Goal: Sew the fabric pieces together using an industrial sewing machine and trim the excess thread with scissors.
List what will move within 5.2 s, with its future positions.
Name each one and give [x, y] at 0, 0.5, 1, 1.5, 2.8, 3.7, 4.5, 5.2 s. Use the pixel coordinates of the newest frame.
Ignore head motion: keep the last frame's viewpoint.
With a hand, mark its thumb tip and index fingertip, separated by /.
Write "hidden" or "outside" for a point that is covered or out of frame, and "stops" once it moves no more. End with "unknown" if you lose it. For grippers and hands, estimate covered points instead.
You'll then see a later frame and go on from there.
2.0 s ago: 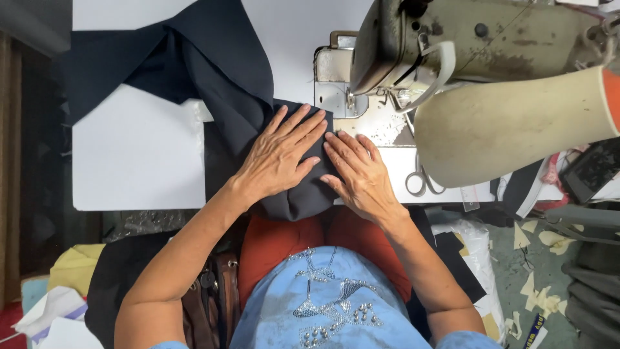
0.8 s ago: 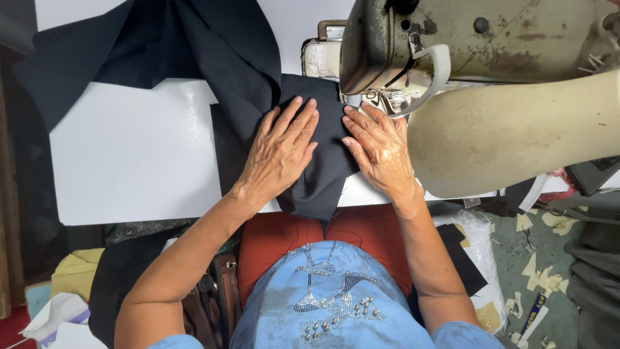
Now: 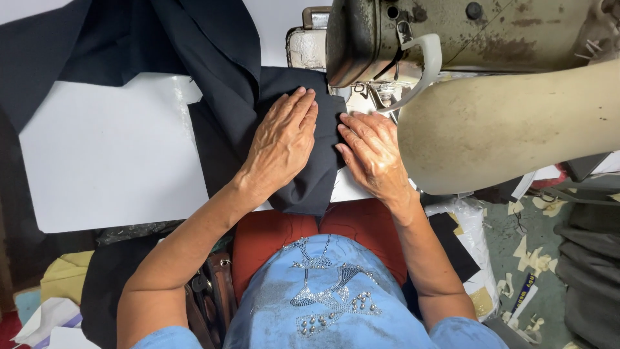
left hand: [313, 126]/[317, 105] [314, 122]/[321, 103] [306, 120]/[321, 105] [319, 127]/[322, 103] [326, 141]/[331, 116] [327, 139]/[334, 114] [325, 138]/[332, 115] [297, 125]/[308, 112]
right hand: [335, 145]/[337, 129] [339, 179]/[342, 173] [319, 202]/[316, 193] [333, 192]/[337, 184] [321, 170]/[321, 146] [321, 169]/[322, 143] [321, 169]/[320, 143] [319, 162]/[319, 138]

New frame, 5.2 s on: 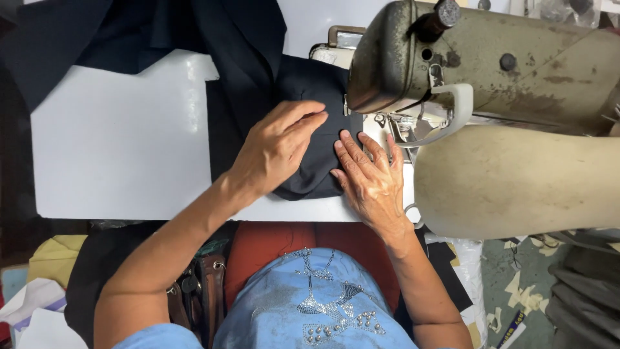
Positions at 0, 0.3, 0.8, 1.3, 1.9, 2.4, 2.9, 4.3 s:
left hand: [316, 126]/[329, 115] [310, 155]/[303, 126] [314, 170]/[317, 141] [314, 163]/[306, 134] [317, 163]/[307, 134] [314, 155]/[307, 133] [312, 158]/[308, 135] [334, 167]/[345, 142]
right hand: [332, 166]/[335, 142] [334, 168]/[337, 142] [302, 173]/[313, 138] [321, 169]/[323, 140] [355, 135]/[361, 136] [348, 125]/[360, 132] [349, 124]/[359, 134] [370, 147]/[345, 138]

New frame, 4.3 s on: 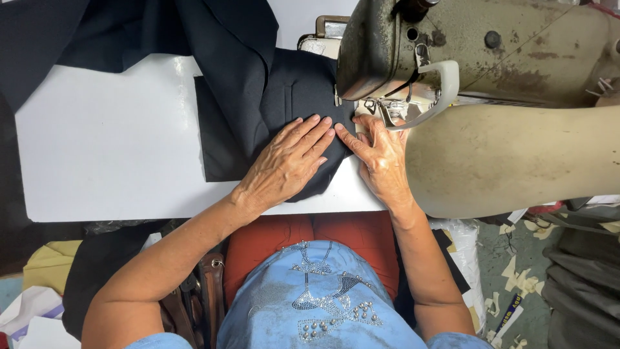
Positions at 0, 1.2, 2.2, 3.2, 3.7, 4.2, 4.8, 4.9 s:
left hand: [326, 156]/[336, 131] [322, 152]/[334, 128] [307, 149]/[335, 121] [281, 149]/[288, 134] [290, 172]/[289, 142] [315, 154]/[302, 115] [330, 194]/[325, 139] [330, 194]/[325, 139]
right hand: [360, 134]/[336, 126] [353, 138]/[337, 129] [361, 146]/[344, 120] [334, 161]/[325, 152] [340, 160]/[332, 153] [343, 160]/[333, 153] [345, 160]/[336, 150] [345, 161]/[335, 148]

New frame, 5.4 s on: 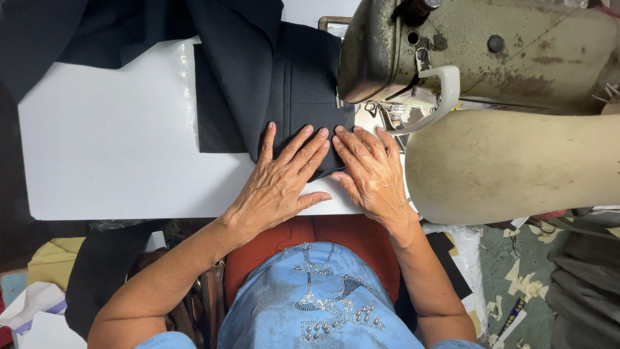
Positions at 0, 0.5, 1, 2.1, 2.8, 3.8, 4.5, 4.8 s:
dark navy fabric garment: [238, 54] [237, 53] [236, 49] [234, 46] [231, 33] [228, 8] stops
left hand: [331, 196]/[329, 145] [341, 176]/[322, 114] [332, 184]/[336, 130] [330, 179]/[339, 125] [333, 170]/[340, 116] [334, 154]/[341, 103] stops
right hand: [328, 175]/[332, 139] [329, 170]/[334, 141] [332, 164]/[337, 141] [333, 164]/[336, 138] [341, 171]/[345, 143] [345, 166]/[348, 145] stops

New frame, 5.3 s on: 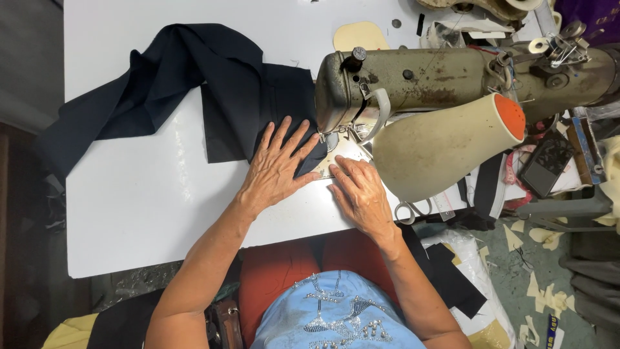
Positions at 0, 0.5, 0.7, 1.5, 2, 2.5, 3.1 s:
dark navy fabric garment: [225, 81] [223, 85] [223, 88] [218, 92] [216, 90] [213, 98] [205, 69]
left hand: [320, 176]/[319, 136] [319, 176]/[318, 136] [318, 173]/[316, 136] [315, 171]/[315, 141] [316, 174]/[314, 144] [300, 146]/[297, 116] [304, 132]/[296, 85]
right hand: [330, 185]/[330, 167] [336, 196]/[334, 180] [367, 205]/[361, 195] [496, 140]/[508, 124] [492, 139]/[494, 125] outside outside/[606, 74]

